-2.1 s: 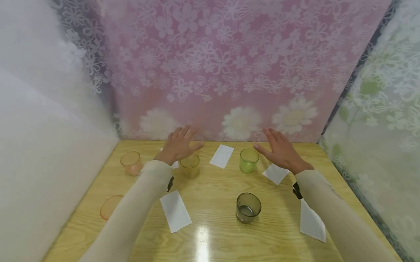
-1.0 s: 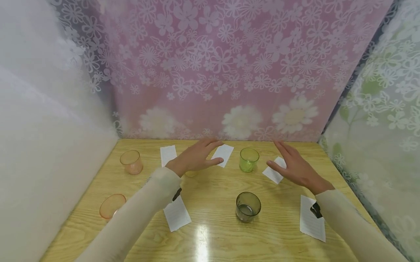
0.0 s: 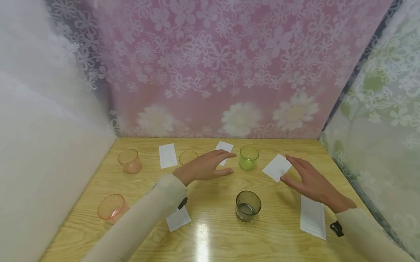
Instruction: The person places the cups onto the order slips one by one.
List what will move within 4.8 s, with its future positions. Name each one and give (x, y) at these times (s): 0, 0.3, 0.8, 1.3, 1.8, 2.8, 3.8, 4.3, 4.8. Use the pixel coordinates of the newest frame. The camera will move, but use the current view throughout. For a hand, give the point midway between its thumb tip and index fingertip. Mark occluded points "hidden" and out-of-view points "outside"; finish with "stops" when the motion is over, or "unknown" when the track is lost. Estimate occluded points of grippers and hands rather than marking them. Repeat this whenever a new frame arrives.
smoky gray glass cup: (248, 205) (248, 205) (248, 205) (248, 205) (248, 205) (248, 204) (250, 203) (253, 201) (256, 198)
white paper order slip: (312, 218) (312, 218) (312, 218) (312, 218) (312, 218) (311, 214) (308, 210) stops
left hand: (239, 163) (243, 167) (247, 175) (251, 184) (255, 191) (255, 202) (256, 201) (260, 198) (262, 197)
right hand: (287, 166) (292, 173) (302, 183) (308, 195) (313, 205) (315, 210) stops

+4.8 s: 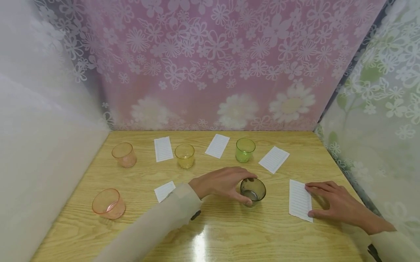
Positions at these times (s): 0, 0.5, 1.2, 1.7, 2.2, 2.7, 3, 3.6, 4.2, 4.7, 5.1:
smoky gray glass cup: (253, 191) (254, 191) (260, 191) (263, 192) (268, 194) (272, 196) stops
white paper order slip: (301, 201) (296, 201) (290, 202) (285, 203) (281, 206) (276, 207) (273, 208) stops
left hand: (258, 190) (261, 189) (266, 189) (269, 189) (274, 192) (278, 193) (279, 194) (279, 196) (280, 198) (280, 190) (273, 174)
right hand: (310, 201) (305, 200) (299, 201) (292, 201) (288, 202) (283, 201) (281, 201) (279, 201) (279, 201) (280, 198) (291, 184)

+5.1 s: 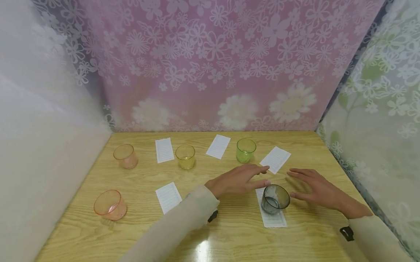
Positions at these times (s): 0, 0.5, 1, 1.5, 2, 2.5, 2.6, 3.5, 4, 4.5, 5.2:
white paper order slip: (276, 160) (276, 160) (276, 160) (276, 160) (276, 160) (273, 159) (274, 159) (270, 159) (266, 159) (262, 159) (259, 162)
left hand: (274, 174) (259, 152) (249, 144) (252, 144) (251, 145) (251, 146) (251, 145) (249, 145) (249, 143) (251, 142) (256, 143)
right hand: (292, 184) (292, 165) (289, 159) (286, 157) (283, 159) (283, 161) (283, 161) (280, 160) (276, 160) (271, 160) (266, 161)

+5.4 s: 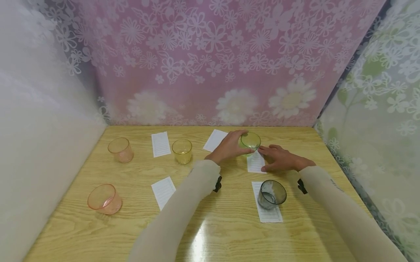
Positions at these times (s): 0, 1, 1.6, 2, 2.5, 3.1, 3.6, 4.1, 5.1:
green glass cup: (250, 143) (254, 150) (256, 153) (257, 155) (256, 151) stops
left hand: (256, 141) (261, 147) (262, 150) (263, 150) (261, 140) (238, 128) (221, 123) (209, 124) (193, 135)
right hand: (263, 158) (260, 158) (261, 159) (263, 158) (270, 152) (267, 135) (251, 125) (238, 125) (220, 131)

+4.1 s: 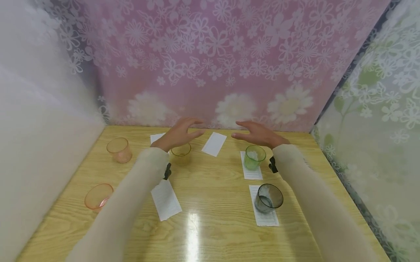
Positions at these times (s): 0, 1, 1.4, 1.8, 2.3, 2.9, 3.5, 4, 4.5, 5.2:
yellow glass cup: (181, 151) (181, 151) (181, 151) (181, 151) (181, 151) (180, 152) (180, 149) (182, 147) (186, 145) (191, 144)
white paper order slip: (214, 144) (214, 144) (214, 144) (214, 144) (214, 144) (213, 144) (212, 146) (211, 147) (210, 151) (209, 154)
left hand: (209, 127) (193, 138) (192, 142) (190, 146) (190, 148) (188, 148) (189, 145) (192, 143) (196, 140) (200, 139)
right hand: (238, 128) (220, 134) (220, 136) (220, 139) (221, 144) (221, 148) (220, 148) (219, 151) (218, 153) (217, 154)

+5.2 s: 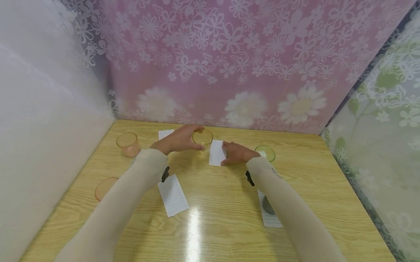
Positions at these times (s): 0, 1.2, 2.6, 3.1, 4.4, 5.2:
yellow glass cup: (203, 142) (213, 143) (216, 148) stops
left hand: (210, 138) (220, 140) (224, 144) (225, 144) (205, 121) (169, 113)
right hand: (226, 152) (224, 155) (223, 155) (225, 157) (216, 132) (196, 128)

